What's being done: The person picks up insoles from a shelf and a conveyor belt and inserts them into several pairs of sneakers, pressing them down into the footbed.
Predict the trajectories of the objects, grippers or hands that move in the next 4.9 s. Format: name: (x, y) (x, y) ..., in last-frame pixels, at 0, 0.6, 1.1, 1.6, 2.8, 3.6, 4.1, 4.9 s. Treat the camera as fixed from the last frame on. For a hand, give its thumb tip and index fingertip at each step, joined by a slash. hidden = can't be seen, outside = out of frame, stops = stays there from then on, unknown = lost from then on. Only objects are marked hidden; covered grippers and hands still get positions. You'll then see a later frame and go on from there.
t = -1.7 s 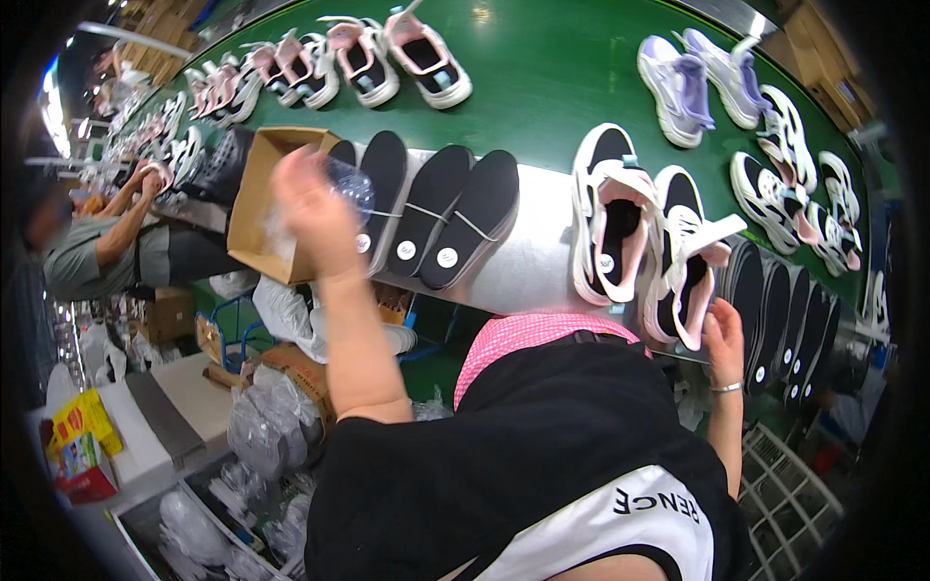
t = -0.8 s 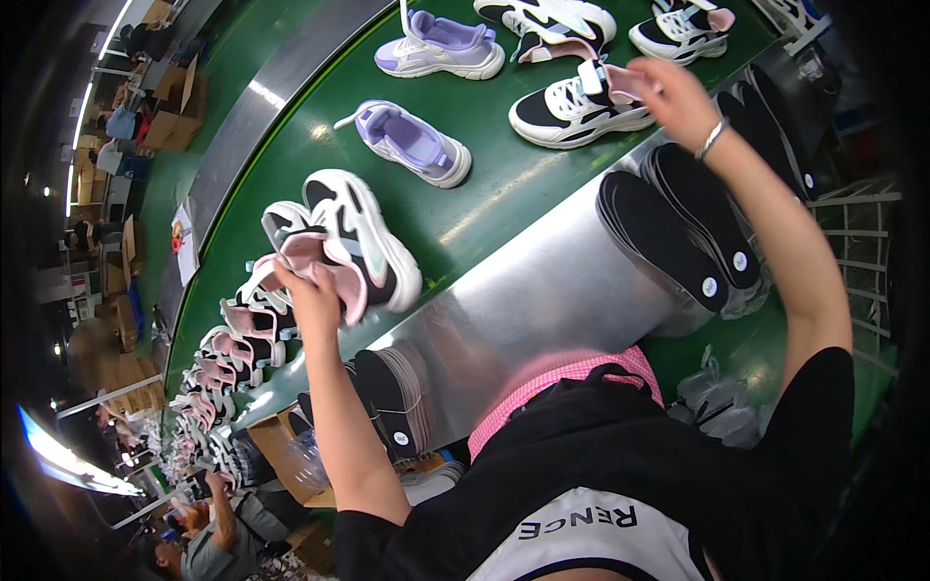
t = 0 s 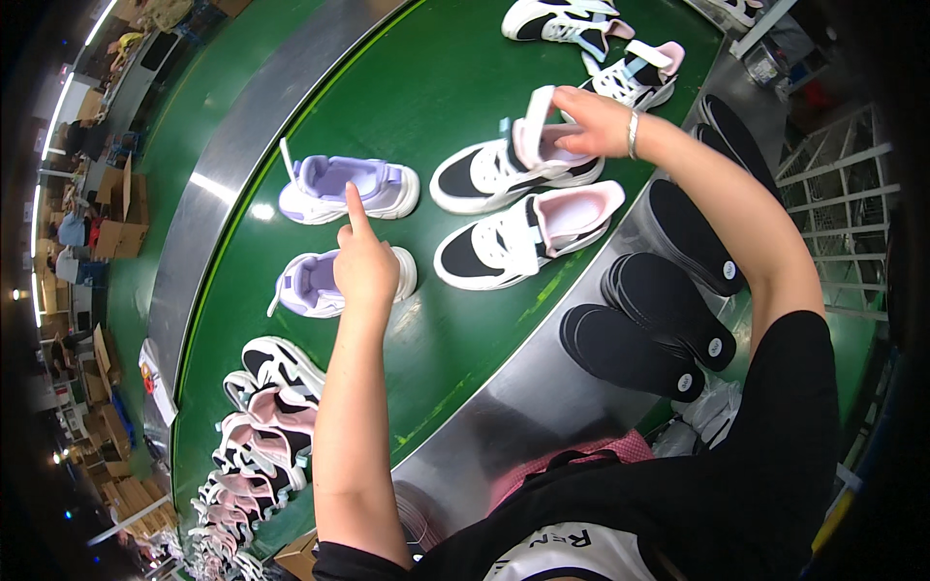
purple and white sneaker: (331, 283) (336, 360) (456, 457) (459, 449) hidden hidden hidden (412, 490)
purple and white sneaker: (349, 190) (371, 304) (511, 427) (519, 433) hidden hidden hidden (441, 471)
black and white sneaker with pink lining: (526, 235) (510, 180) (418, 246) stops
black and white sneaker with pink lining: (516, 164) (520, 112) (470, 185) stops
white insole: hidden hidden hidden hidden hidden outside outside (654, 578)
left hand: (379, 249)/(348, 190) (393, 355)/(372, 341) (534, 487)/(517, 467) (497, 469)/(482, 456) (705, 547)/(719, 538) outside outside outside
right hand: (569, 148)/(553, 126) (547, 136)/(552, 127) (538, 409)/(541, 391) (562, 473)/(560, 451) unknown

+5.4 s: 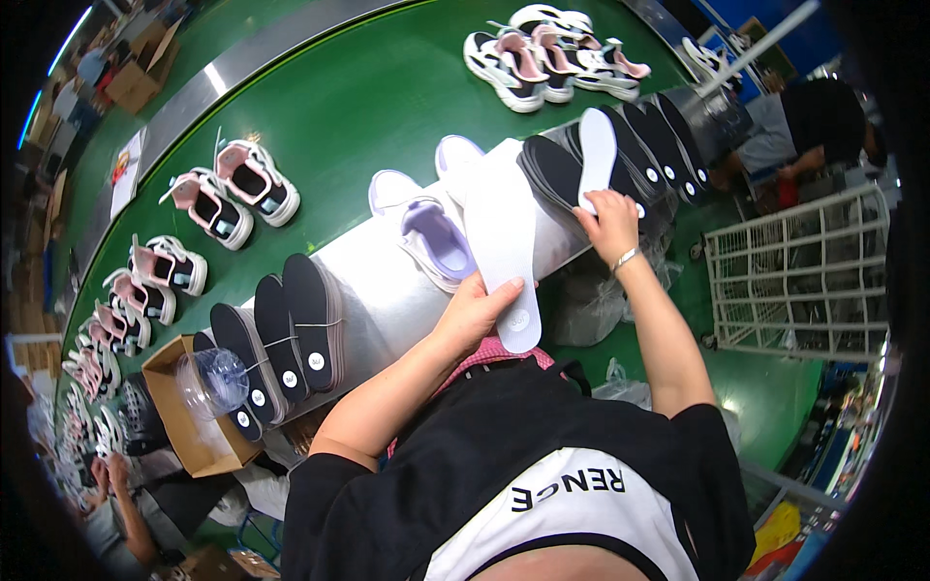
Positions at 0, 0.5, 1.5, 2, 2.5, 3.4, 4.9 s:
purple and white sneaker: (421, 232) (421, 232) (421, 220) (426, 226) (430, 221) (450, 229) (425, 204)
purple and white sneaker: (462, 171) (462, 171) (462, 171) (462, 171) (462, 171) (462, 171) (498, 171)
white insole: (504, 243) (493, 213) hidden hidden hidden hidden hidden
white insole: (596, 160) (581, 152) (581, 152) (581, 152) (581, 152) (581, 152) (605, 126)
left hand: (522, 283)/(528, 278) (428, 245)/(416, 242) (433, 216)/(422, 202) (435, 235)/(421, 204) (433, 233)/(423, 201) (422, 196)/(439, 208) (519, 183)/(487, 147)
right hand: (583, 210)/(589, 199) (514, 247)/(529, 235) (468, 262)/(466, 254) (460, 261)/(461, 258) (470, 259)/(468, 255) (447, 207)/(435, 196) (613, 150)/(623, 145)

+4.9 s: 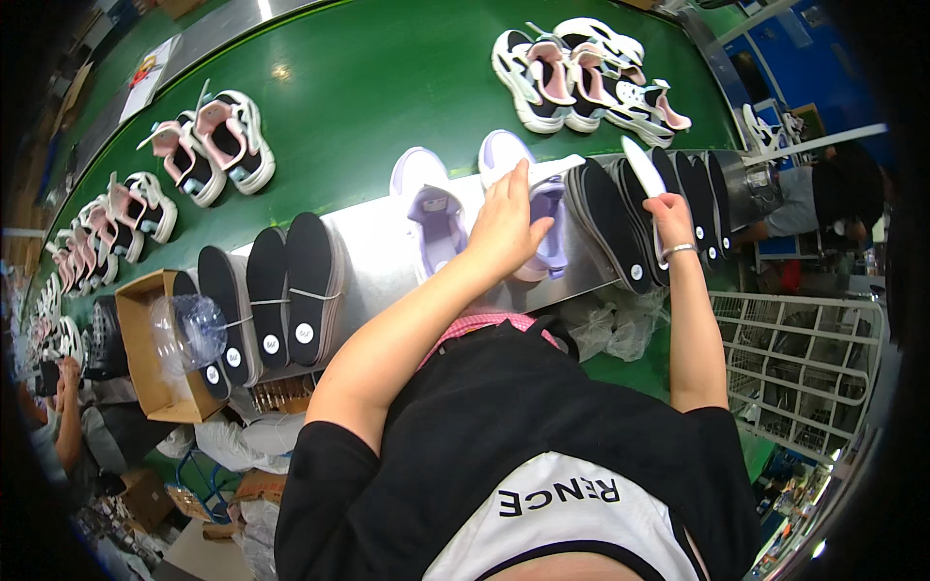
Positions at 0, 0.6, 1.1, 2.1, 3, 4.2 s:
purple and white sneaker: (523, 196) (514, 220) (505, 204) (507, 213) (507, 215) (381, 88)
left hand: (541, 216)/(519, 166) (521, 199)/(507, 189) (508, 193)/(496, 186) (517, 196)/(502, 189) (509, 226)/(497, 200) (495, 116)/(477, 102)
right hand: (645, 201)/(657, 198) (537, 260)/(546, 259) (528, 261)/(535, 259) (535, 277)/(527, 264) (552, 281)/(545, 274) (654, 217)/(652, 205)

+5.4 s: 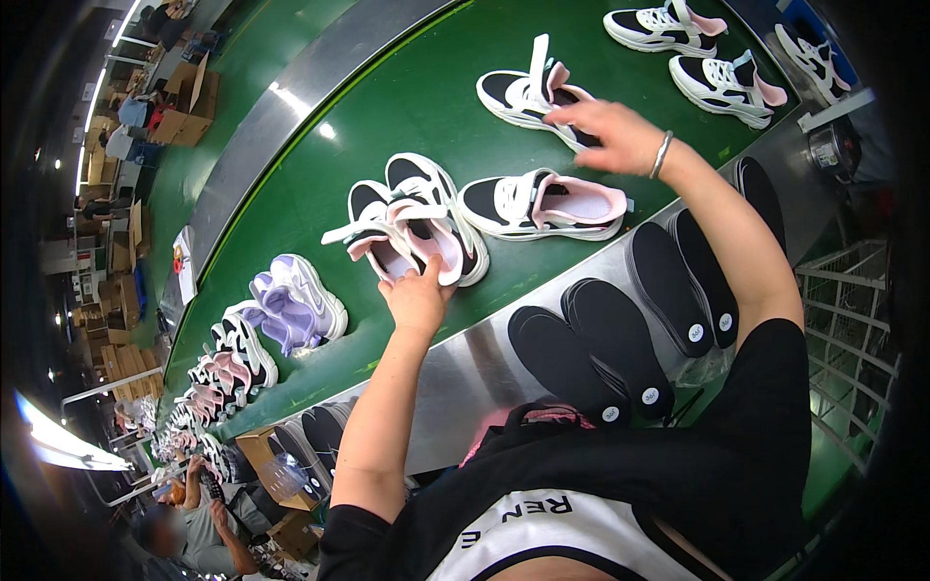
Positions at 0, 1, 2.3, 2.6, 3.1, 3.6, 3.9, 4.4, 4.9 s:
black and white sneaker with pink lining: (381, 237) (438, 216) (492, 215) stops
black and white sneaker with pink lining: (439, 218) (490, 176) (535, 176) stops
black and white sneaker with pink lining: (542, 206) (583, 131) (591, 141) stops
black and white sneaker with pink lining: (539, 105) (570, 66) (581, 90) stops
stack of black insoles: (567, 365) (567, 365) (567, 365) (567, 365) (567, 365) (567, 365) (567, 365) (603, 337) (680, 305)
stack of black insoles: (616, 349) (616, 349) (616, 349) (616, 349) (616, 349) (616, 349) (616, 349) (647, 312) (715, 275)
stack of black insoles: (668, 288) (668, 288) (638, 284) (569, 295) (450, 364) stops
stack of black insoles: (705, 276) hidden (731, 278) (726, 285) (532, 365) (515, 352) stops
insole with grey underside: hidden hidden hidden (628, 343) (628, 343) (628, 343) (614, 320) hidden hidden
left hand: (452, 287)/(436, 259) (493, 235)/(480, 208) (650, 318)/(657, 300) (568, 332)/(579, 303) (458, 381)/(445, 371) (448, 385)/(413, 373) (575, 347)/(533, 319) (598, 346)/(545, 319) (665, 309)/(619, 272)
right hand: (586, 156)/(559, 127) (593, 115)/(595, 105) (732, 316)/(727, 287) (724, 326)/(729, 296) (560, 396)/(568, 359) (571, 389)/(581, 362) (642, 353)/(641, 330) (659, 341)/(677, 301) (712, 305)/(730, 269)

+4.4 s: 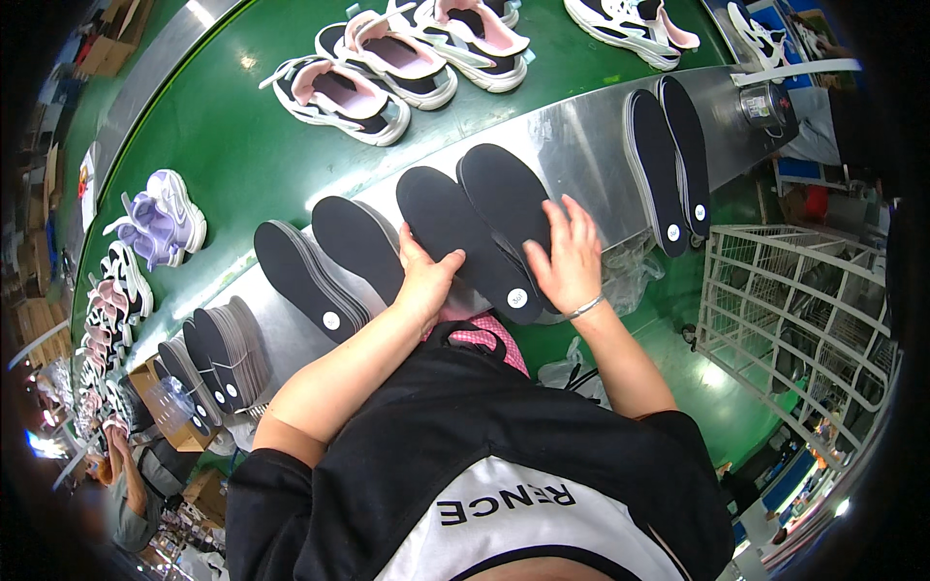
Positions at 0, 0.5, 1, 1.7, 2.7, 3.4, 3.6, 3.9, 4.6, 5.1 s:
black and white sneaker with pink lining: (340, 100) (340, 100) (340, 100) (340, 100) (333, 96) (307, 244) (318, 258) (325, 247) (322, 254) (330, 256)
black and white sneaker with pink lining: (389, 61) (389, 61) (389, 61) (389, 61) (393, 59) (372, 225) (392, 210) stops
stack of black insoles: (465, 241) (550, 202) (555, 189) (586, 188) stops
stack of black insoles: (511, 208) (597, 174) (633, 185) stops
stack of black insoles: (308, 280) (308, 280) (330, 268) (467, 219) (455, 233) stops
stack of black insoles: (360, 245) (360, 245) (384, 258) (524, 200) (508, 217) stops
black insole: hidden hidden hidden hidden hidden (438, 217) (282, 328) (255, 373) (282, 331) (314, 285)
left hand: (460, 251)/(404, 224) (536, 208)/(487, 174) (337, 268)/(297, 250) (454, 263)/(447, 217) (431, 108)/(416, 71) (399, 310)/(387, 273) (326, 299)/(309, 293) (317, 221)/(314, 214) (326, 213)/(323, 217) (348, 254)/(323, 218)
right hand: (531, 248)/(551, 203) (599, 220)/(621, 182) (562, 234)/(557, 207) (535, 246)/(540, 212) (483, 243)/(497, 215) (516, 221)/(532, 214) (478, 288)/(484, 277) (402, 317)/(405, 306) (391, 298)/(401, 278) (389, 273)/(391, 267)

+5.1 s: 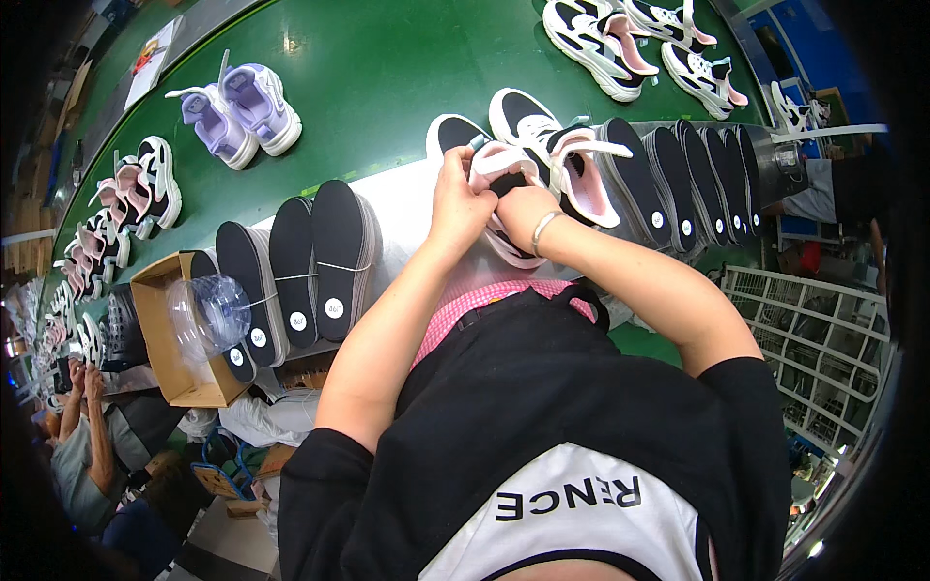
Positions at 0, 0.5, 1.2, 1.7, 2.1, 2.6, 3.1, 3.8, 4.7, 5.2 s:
black and white sneaker with pink lining: (482, 182) (493, 180) (506, 183) (515, 160) (515, 160) (515, 160) (515, 160) (515, 160) (515, 160) (544, 147)
black and white sneaker with pink lining: (554, 157) (554, 157) (554, 157) (554, 157) (573, 167) (563, 173) (563, 174) (563, 173) (580, 181) (551, 178)
black insole: (507, 186) (515, 182) (531, 199) (550, 179) (550, 179) (550, 179) (550, 179) (550, 179) (550, 179) (563, 158)
black insole: hidden hidden hidden (683, 159) (698, 162) (596, 187) (592, 179) (589, 177) (606, 203) (578, 198)
left hand: (486, 191)/(470, 150) (491, 189)/(478, 152) (501, 187)/(502, 155) (510, 178)/(494, 134) (583, 140)/(566, 108) (582, 160)/(572, 142) (579, 156)/(565, 146) (582, 152)/(569, 140) (572, 167)/(560, 155) (543, 210)/(509, 175)
right hand: (512, 223)/(510, 221) (523, 231)/(512, 222) (543, 259)/(539, 252) (665, 174)/(673, 165) (692, 191)/(704, 192) (607, 216)/(616, 209) (601, 212)/(603, 207) (602, 206)/(593, 198) (646, 215)/(640, 197) (593, 244)/(584, 233)

